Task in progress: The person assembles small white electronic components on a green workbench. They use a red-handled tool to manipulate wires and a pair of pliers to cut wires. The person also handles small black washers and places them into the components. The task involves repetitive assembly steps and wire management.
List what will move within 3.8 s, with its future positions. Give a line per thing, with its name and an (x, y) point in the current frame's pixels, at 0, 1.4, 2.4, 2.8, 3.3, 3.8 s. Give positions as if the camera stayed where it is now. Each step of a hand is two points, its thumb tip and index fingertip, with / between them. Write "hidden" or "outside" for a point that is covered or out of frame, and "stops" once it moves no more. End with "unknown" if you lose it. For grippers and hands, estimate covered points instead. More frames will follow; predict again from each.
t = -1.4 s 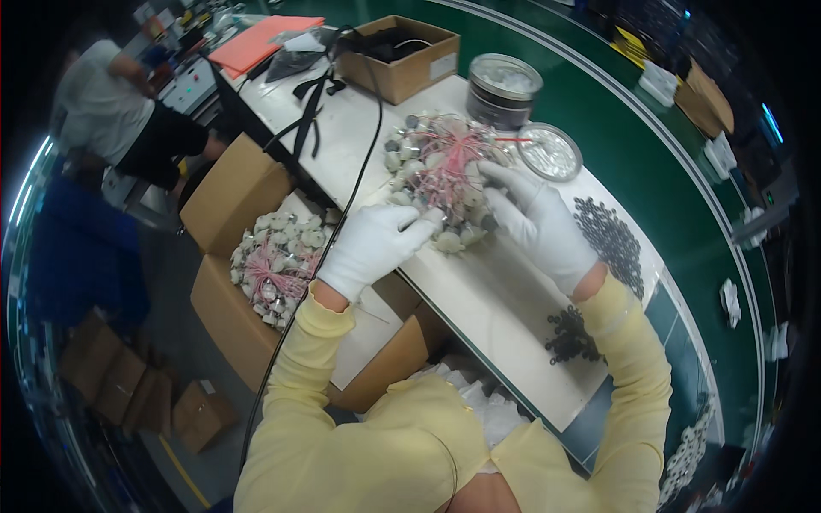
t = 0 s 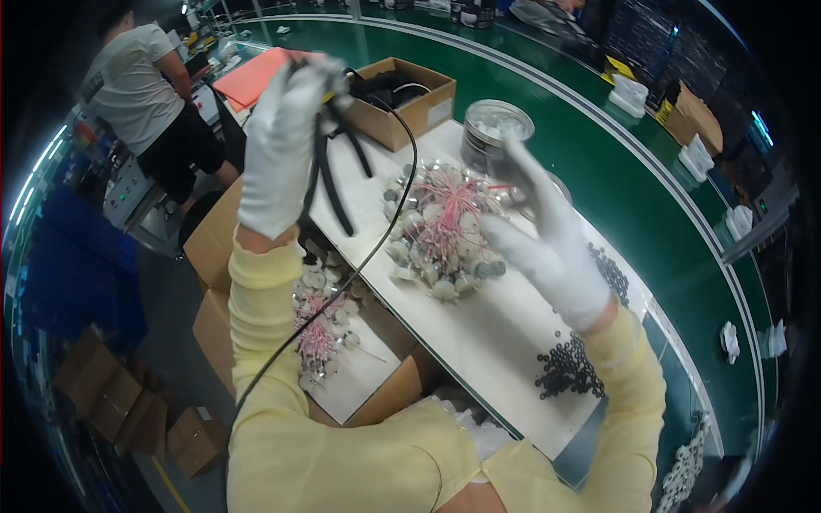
black-handled cutting pliers: (327, 122) (476, 255) (474, 247) stops
left hand: (333, 77)/(346, 75) (451, 234)/(440, 219) stops
right hand: (486, 225)/(500, 152) (492, 272)/(463, 271) (497, 261)/(464, 267) stops

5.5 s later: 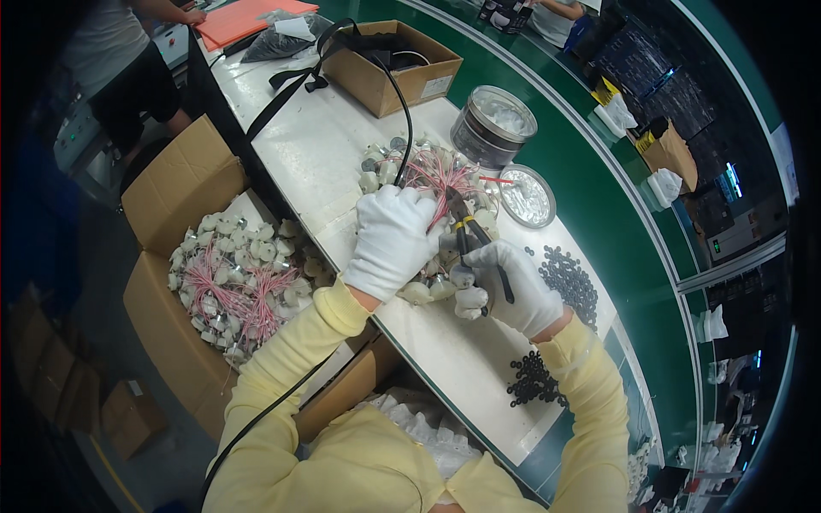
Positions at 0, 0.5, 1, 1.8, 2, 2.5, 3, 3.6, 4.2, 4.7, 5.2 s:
bundle of white motors with pink wires: (430, 204) (431, 213) (431, 213) (431, 213) (431, 213) (404, 212) (436, 185) (425, 193) (428, 199) (423, 201) (428, 190)
black-handled cutting pliers: (470, 239) (476, 226) (343, 155) (281, 67) stops
left hand: (441, 221)/(427, 212) (443, 208)/(424, 195) (331, 124)/(355, 124) (277, 50)/(276, 38) (387, 124)/(405, 96) (370, 172)/(391, 141) (439, 161)/(444, 137) (456, 134)/(461, 122) (441, 154)/(456, 136) (425, 125)/(440, 120) (413, 46)/(435, 54)
right hand: (475, 256)/(441, 244) (464, 264)/(447, 230) (458, 278)/(493, 193) (634, 407)/(646, 377) (580, 350)/(589, 308) (427, 200)/(428, 185) (458, 116)/(448, 105) (432, 174)/(436, 157) (452, 132)/(442, 123) (493, 169)/(500, 121) (467, 264)/(467, 248)

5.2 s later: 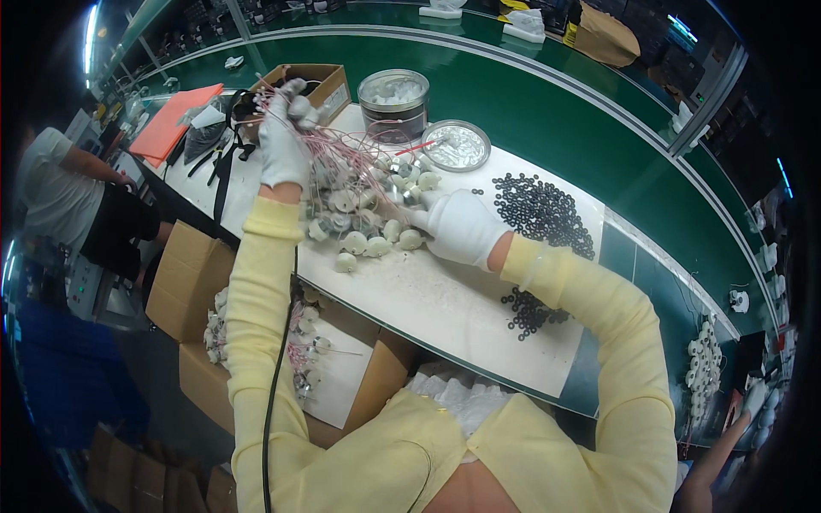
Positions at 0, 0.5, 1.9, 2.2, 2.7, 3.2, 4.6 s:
small white motor with wire lead: (413, 209) (465, 220) (622, 354) (625, 349) hidden hidden (621, 360)
left hand: (280, 91)/(301, 85) (321, 144)/(326, 122) (423, 250)/(430, 226) (412, 258)/(425, 229) (469, 269)/(491, 234) (465, 265)/(487, 229) (562, 314)/(572, 266)
right hand: (425, 232)/(418, 219) (467, 223)/(455, 208) (648, 374)/(657, 364) (617, 352)/(625, 332) (621, 267)/(632, 257) (577, 264)/(590, 255) (625, 360)/(634, 348)

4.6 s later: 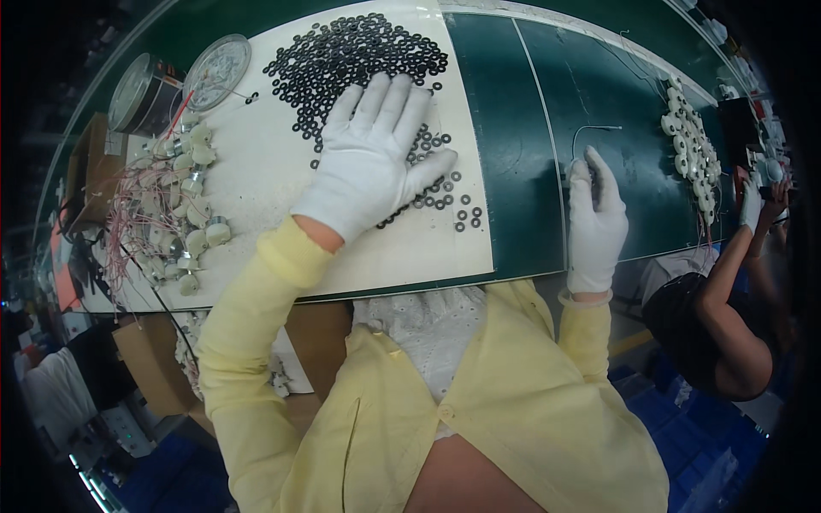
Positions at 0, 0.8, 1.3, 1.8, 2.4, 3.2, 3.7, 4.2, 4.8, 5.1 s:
pile of small black washers: (359, 96) (361, 98) (363, 97) (363, 92) (366, 91) (364, 95) (365, 136) stops
small white motor with wire lead: (573, 177) (564, 180) (562, 182) (560, 181) (559, 180) (558, 179) (474, 202) (464, 198) (456, 204) (470, 212)
left hand: (442, 160)/(418, 93) (432, 123)/(404, 64) (420, 124)/(395, 67) (426, 153)/(406, 94) (466, 186)/(452, 116) (441, 184)/(444, 134) (240, 196)/(217, 164) (250, 246)/(234, 218) (265, 242)/(245, 207) (269, 239)/(260, 208)
right hand: (578, 176)/(585, 154) (565, 182)/(567, 156) (562, 181)/(564, 157) (561, 178)/(562, 156) (559, 178)/(560, 157) (556, 181)/(557, 159) (489, 213)/(481, 185) (487, 209)/(469, 178) (491, 208)/(454, 190) (512, 216)/(475, 202)

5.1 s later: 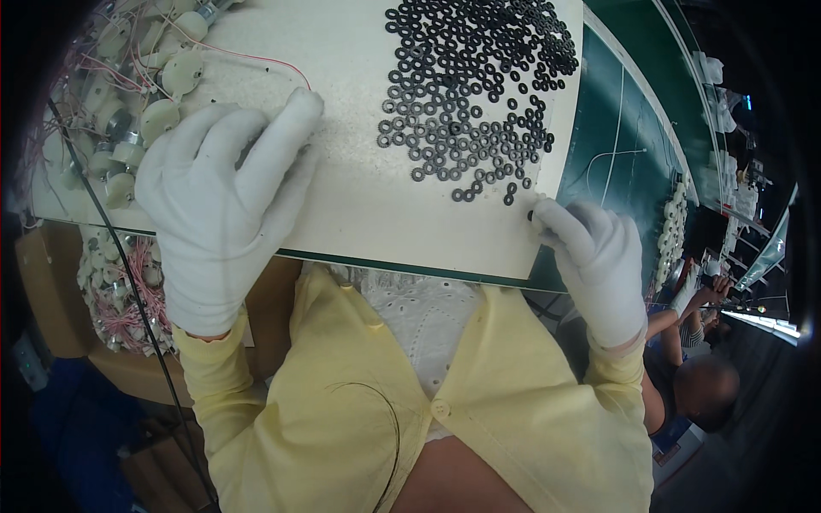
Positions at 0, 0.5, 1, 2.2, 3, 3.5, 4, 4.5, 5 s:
small white motor with wire lead: (543, 219) (566, 209) (613, 185) (629, 138) stops
small white motor with wire lead: (285, 126) (288, 118) (288, 122) (549, 191) (539, 188) (539, 198) (579, 220) (633, 164) (633, 164)
small white motor with wire lead: hidden hidden hidden hidden (266, 133) (266, 130) (260, 134) (226, 207) (499, 334)
left hand: (280, 147)/(306, 95) (282, 130)/(306, 62) (292, 135)/(275, 97) (226, 112)/(227, 71) (279, 135)/(277, 74) (276, 135)/(274, 75) (273, 134)/(268, 72) (280, 196)/(216, 117) (461, 352)/(454, 216)
right hand: (561, 234)/(545, 209) (573, 194)/(572, 179) (599, 178)/(617, 162) (551, 207)/(553, 175) (551, 202)/(543, 179) (557, 205)/(544, 182) (593, 217)/(605, 199) (612, 246)/(641, 221) (465, 351)/(481, 308)

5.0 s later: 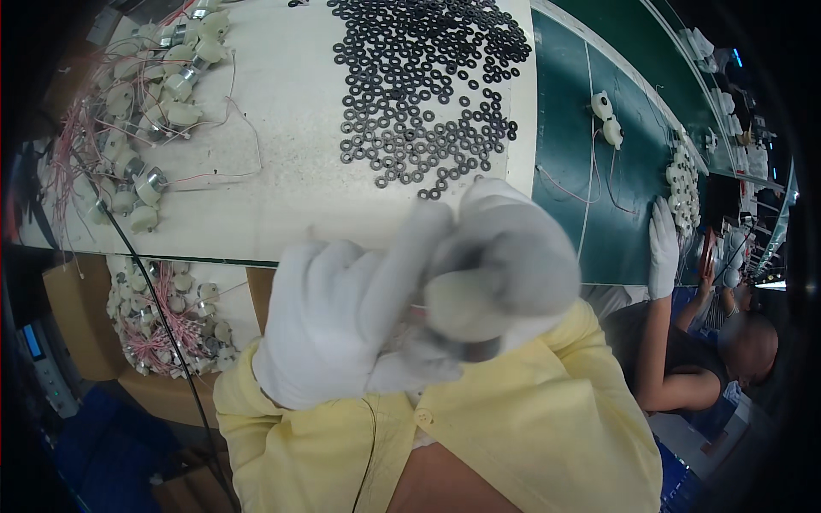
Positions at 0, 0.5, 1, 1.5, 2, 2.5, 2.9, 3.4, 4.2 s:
small white motor with wire lead: (464, 312) (549, 215) (555, 215) (554, 220) (554, 226) (505, 196) (499, 183) (489, 188) (550, 190)
small white motor with wire lead: (150, 185) (188, 170) (207, 157) (207, 147) (215, 156) (232, 188) (181, 194) (179, 193) (182, 199)
left hand: (440, 340)/(403, 203) (193, 176)/(166, 143) (211, 164)/(201, 126) (217, 131)/(206, 118) (219, 138)/(204, 114) (249, 160)/(214, 125) (194, 195)/(132, 173) (177, 203)/(132, 174) (180, 210)/(140, 180)
right hand: (435, 333)/(424, 278) (545, 241)/(552, 188) (543, 219)/(549, 205) (491, 278)/(461, 264) (549, 222)/(557, 206) (526, 206)/(515, 174) (523, 194)/(510, 161) (508, 203)/(505, 172) (562, 181)/(559, 169)

